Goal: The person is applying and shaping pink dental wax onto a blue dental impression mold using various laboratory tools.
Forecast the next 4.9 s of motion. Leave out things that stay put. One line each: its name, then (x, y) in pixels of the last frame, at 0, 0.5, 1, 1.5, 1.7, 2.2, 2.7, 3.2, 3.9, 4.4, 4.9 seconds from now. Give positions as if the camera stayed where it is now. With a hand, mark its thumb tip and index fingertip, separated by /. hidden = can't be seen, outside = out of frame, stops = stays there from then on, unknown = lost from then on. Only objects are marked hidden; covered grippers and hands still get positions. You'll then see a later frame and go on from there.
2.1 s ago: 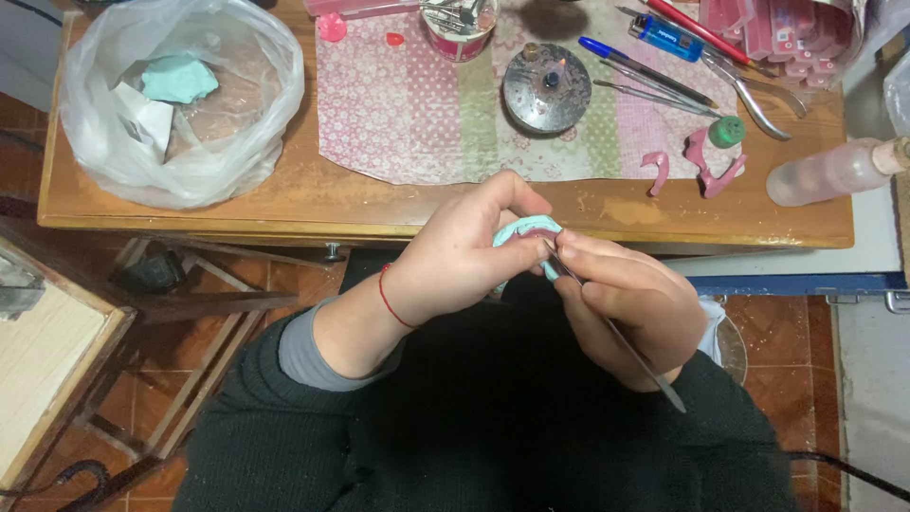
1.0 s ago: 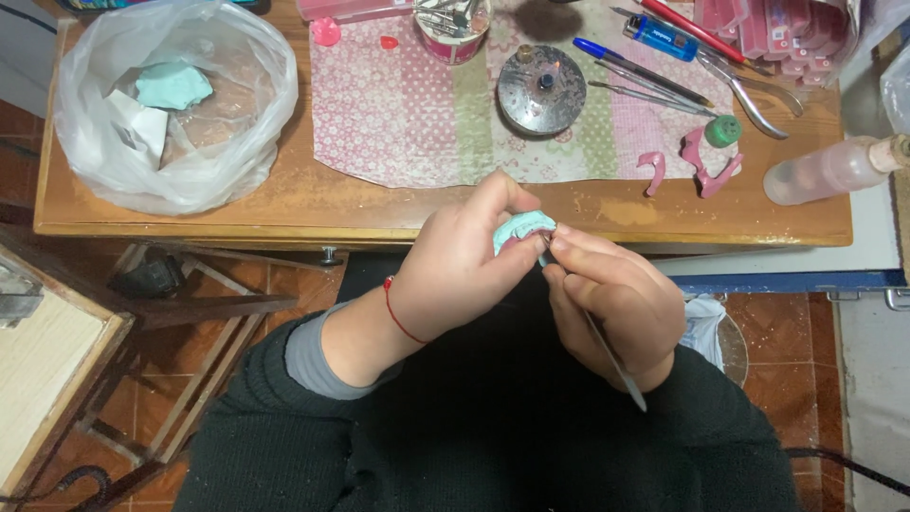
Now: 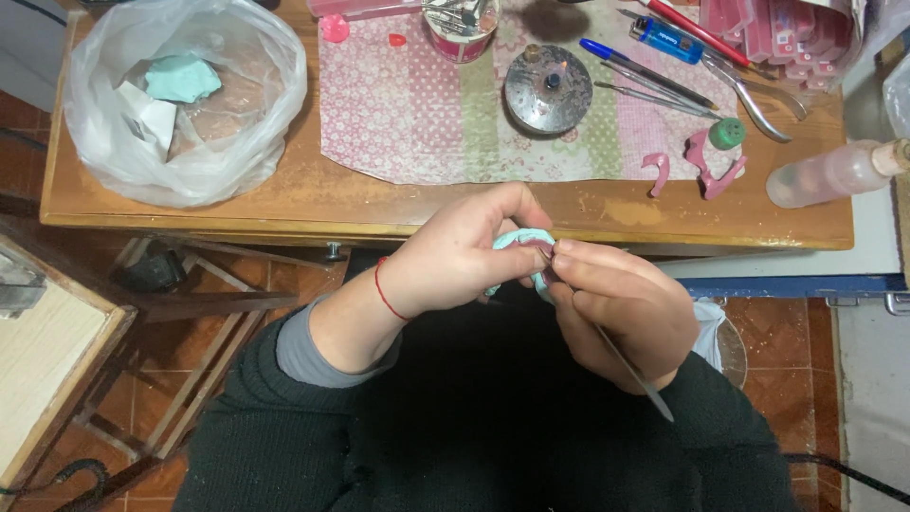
light blue dental impression mold: (525, 243) (522, 241) (521, 243) (521, 252) (519, 252) (515, 250) (516, 261) (514, 255) (514, 256) (518, 261) (520, 242)
metal scalpel: (614, 344) (604, 346) (605, 342) (619, 344) (614, 344) (593, 350) (617, 348) (610, 345) (601, 342) (627, 344) (589, 347)
left hand: (544, 255)/(543, 236) (540, 257)/(538, 236) (538, 255)/(534, 235) (532, 263)/(537, 243) (533, 265)/(535, 244) (530, 264)/(529, 246) (527, 276)/(530, 257) (527, 266)/(533, 252) (525, 272)/(526, 248) (530, 279)/(534, 256) (528, 260)/(535, 224)
right hand: (549, 287)/(579, 298) (541, 278)/(566, 292) (539, 278)/(570, 292) (543, 296)/(569, 294) (535, 291)/(562, 293) (528, 282)/(555, 298) (539, 294)/(560, 301) (535, 294)/(560, 299) (526, 285)/(555, 296) (542, 294)/(558, 294) (533, 291)/(547, 300)

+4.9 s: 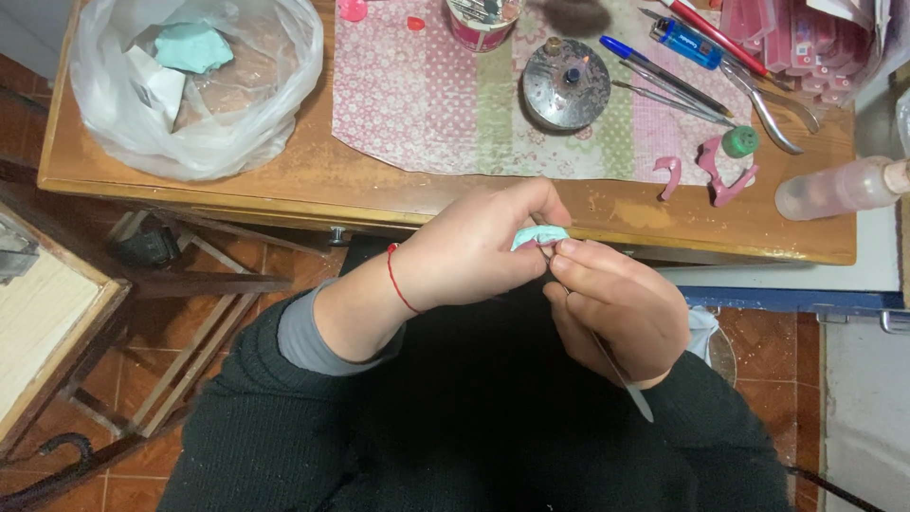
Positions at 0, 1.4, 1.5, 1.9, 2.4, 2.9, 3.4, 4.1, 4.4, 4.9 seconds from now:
light blue dental impression mold: (539, 238) (534, 255) (534, 255) (538, 270) (529, 228) (538, 222) (535, 223) (549, 235) (565, 235) (578, 247)
metal scalpel: (603, 348) (626, 358) (627, 361) (656, 355) (583, 301) (599, 289) (575, 269) (673, 278) (806, 355) (754, 359)
left hand: (546, 256)/(555, 221) (542, 274)/(547, 243) (543, 276)/(545, 246) (547, 291)/(547, 268) (546, 241)/(546, 221) (551, 229)/(542, 199) (542, 232)/(542, 202) (554, 238)/(549, 210) (562, 241)/(569, 208) (577, 262)/(586, 211)
right hand: (548, 288)/(563, 298) (554, 292)/(574, 307) (557, 295)/(566, 307) (568, 307)/(576, 307) (546, 246)/(586, 266) (555, 232)/(601, 258) (548, 235)/(577, 241) (636, 220)/(682, 219) (785, 315)/(826, 341) (746, 317)/(761, 354)

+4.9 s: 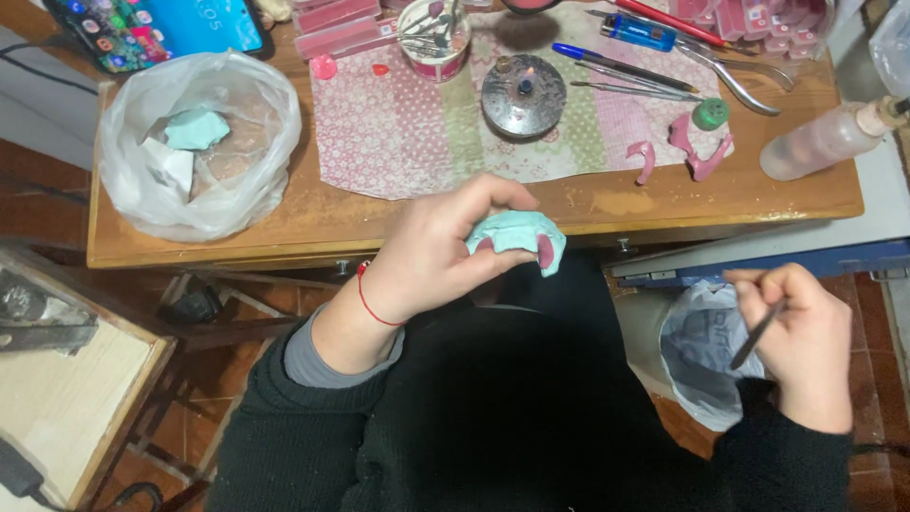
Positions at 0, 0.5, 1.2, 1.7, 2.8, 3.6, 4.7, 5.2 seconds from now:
light blue dental impression mold: (518, 236) (493, 235) (470, 155) (450, 166) stops
metal scalpel: (764, 326) (652, 298) (679, 228) (678, 241) (671, 259) (777, 371) (796, 343) (782, 315)
small curved pink wax strip: (644, 158) (644, 158) (644, 158) (644, 167) (587, 209) (725, 314) (701, 315) (741, 233)
large forked pink wax scrap: (698, 151) (698, 151) (698, 151) (698, 151) (698, 151) (698, 151) (698, 151) (751, 215)
left hand: (530, 251)/(527, 204) (480, 243)/(496, 207) (473, 160)/(458, 130) (429, 151)/(430, 123) (587, 212)/(582, 203) (756, 329)/(745, 315) (730, 331)/(693, 324) (754, 221)/(738, 216)
right hand: (749, 284)/(770, 319) (615, 253)/(653, 275) (654, 185)/(694, 206) (664, 182)/(691, 211) (622, 224)/(669, 211) (746, 322)/(789, 334) (762, 282)/(784, 275) (775, 234)/(786, 221)

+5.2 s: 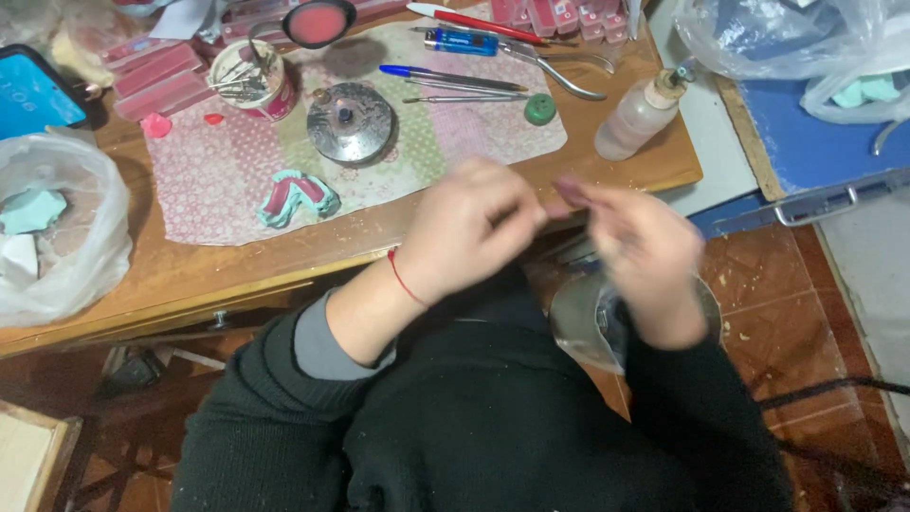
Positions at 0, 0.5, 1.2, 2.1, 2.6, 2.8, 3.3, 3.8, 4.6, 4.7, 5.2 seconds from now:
light blue dental impression mold: (297, 196) (297, 196) (297, 196) (297, 196) (297, 196) (297, 196) (297, 196) (297, 196) (297, 196) (308, 229) (316, 229)
metal scalpel: (611, 277) (645, 348) (425, 273) (339, 298) (400, 305) (525, 325) (695, 294) (380, 332) (415, 157) (408, 156) (404, 158)
small curved pink wax strip: (555, 210) (515, 313) (331, 260) (284, 274) (323, 294) (319, 294) (308, 295) (297, 297) (346, 131) (340, 130) (331, 122)
left hand: (532, 202)/(520, 200) (506, 319)/(496, 312) (317, 277)/(311, 277) (269, 275)/(258, 278) (301, 307)/(284, 308) (313, 311)/(305, 305) (311, 314)/(312, 304) (279, 312)/(265, 305) (281, 268)/(220, 185) (287, 265)/(226, 185) (287, 165)/(271, 139)
right hand: (589, 204)/(591, 190) (609, 304)/(636, 317) (363, 246)/(394, 243) (301, 268)/(321, 271) (352, 288)/(375, 278) (479, 273)/(507, 287) (686, 276)/(705, 288) (327, 300)/(365, 302) (370, 125)/(402, 129) (361, 125)/(397, 129) (357, 118)/(393, 124)

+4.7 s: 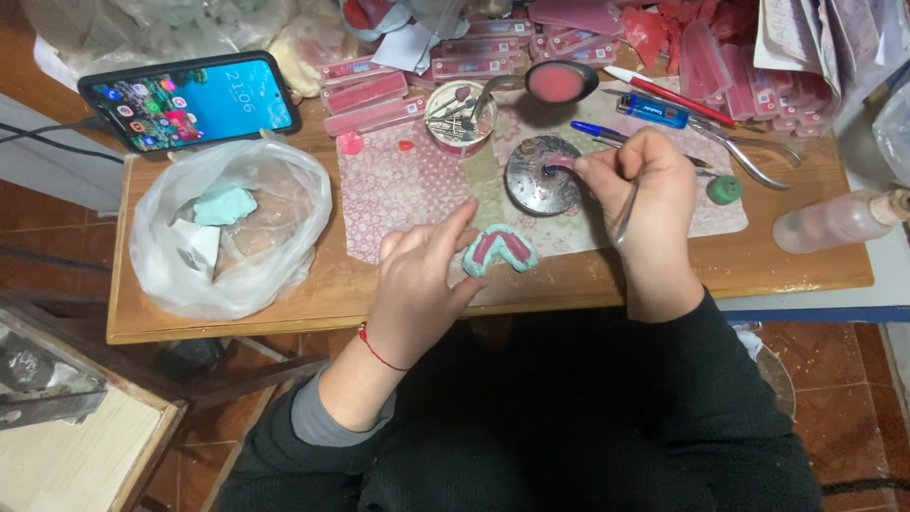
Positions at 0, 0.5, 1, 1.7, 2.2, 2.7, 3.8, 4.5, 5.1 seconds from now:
light blue dental impression mold: (499, 249) (509, 251) (509, 251) (509, 251) (509, 251) (509, 251) (518, 246) (510, 239) (520, 244)
metal scalpel: (628, 202) (627, 202) (643, 211) (634, 218) (600, 213) (562, 297) (581, 275) (531, 265) (563, 267)
small curved pink wax strip: (560, 162) (557, 154) (541, 156) (563, 169) (548, 166) (509, 239) hidden hidden hidden
left hand: (482, 283)/(467, 200) (527, 192)/(513, 163) (531, 166)/(512, 169) (557, 182)/(532, 175) (525, 151)/(487, 160) (482, 181)/(471, 187) (509, 245)/(510, 226) stops
right hand: (583, 162)/(626, 174) (585, 155)/(628, 170) (610, 144)/(640, 173) (584, 171)/(625, 179) (570, 167)/(607, 179) (528, 234)/(567, 258) (547, 226)/(587, 241) (524, 239)/(548, 235) (544, 233)/(577, 243)

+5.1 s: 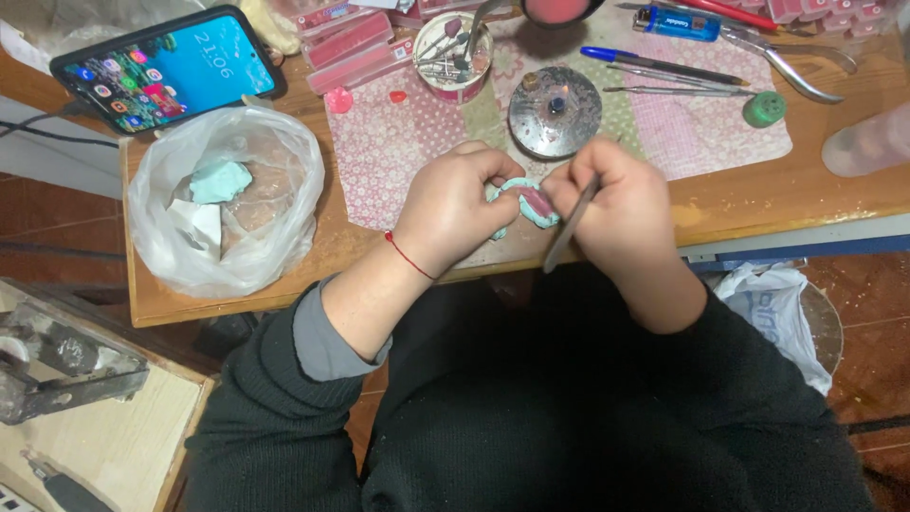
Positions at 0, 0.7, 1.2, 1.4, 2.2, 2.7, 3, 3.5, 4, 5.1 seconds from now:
light blue dental impression mold: (523, 201) (511, 198) (517, 199) (514, 201) (521, 206) (526, 218) (515, 220) (515, 201) (486, 182) (472, 190)
metal scalpel: (573, 220) (539, 225) (538, 235) (535, 234) (735, 184) (690, 125) (672, 142) (693, 158) stops
translucent plastic bottle with nozzle: (867, 144) (867, 144) (867, 144) (867, 144) (867, 144) (867, 144) (867, 144) (894, 140) (594, 267) (547, 251)
left hand: (515, 199)/(515, 179) (516, 195)/(510, 179) (517, 188)/(509, 179) (517, 190)/(509, 182) (510, 186)/(508, 174) (493, 264)/(526, 159) (495, 278)/(528, 187) (523, 269)/(505, 155) (525, 248)/(472, 142) (504, 211)/(435, 143)
right hand: (549, 186)/(586, 194) (521, 194)/(556, 194) (525, 195)/(553, 201) (527, 192)/(550, 198) (724, 164)/(761, 122) (695, 166)/(692, 171) (702, 159)/(706, 158) (813, 172)/(903, 136) (597, 301)/(566, 222) (529, 286)/(541, 216)

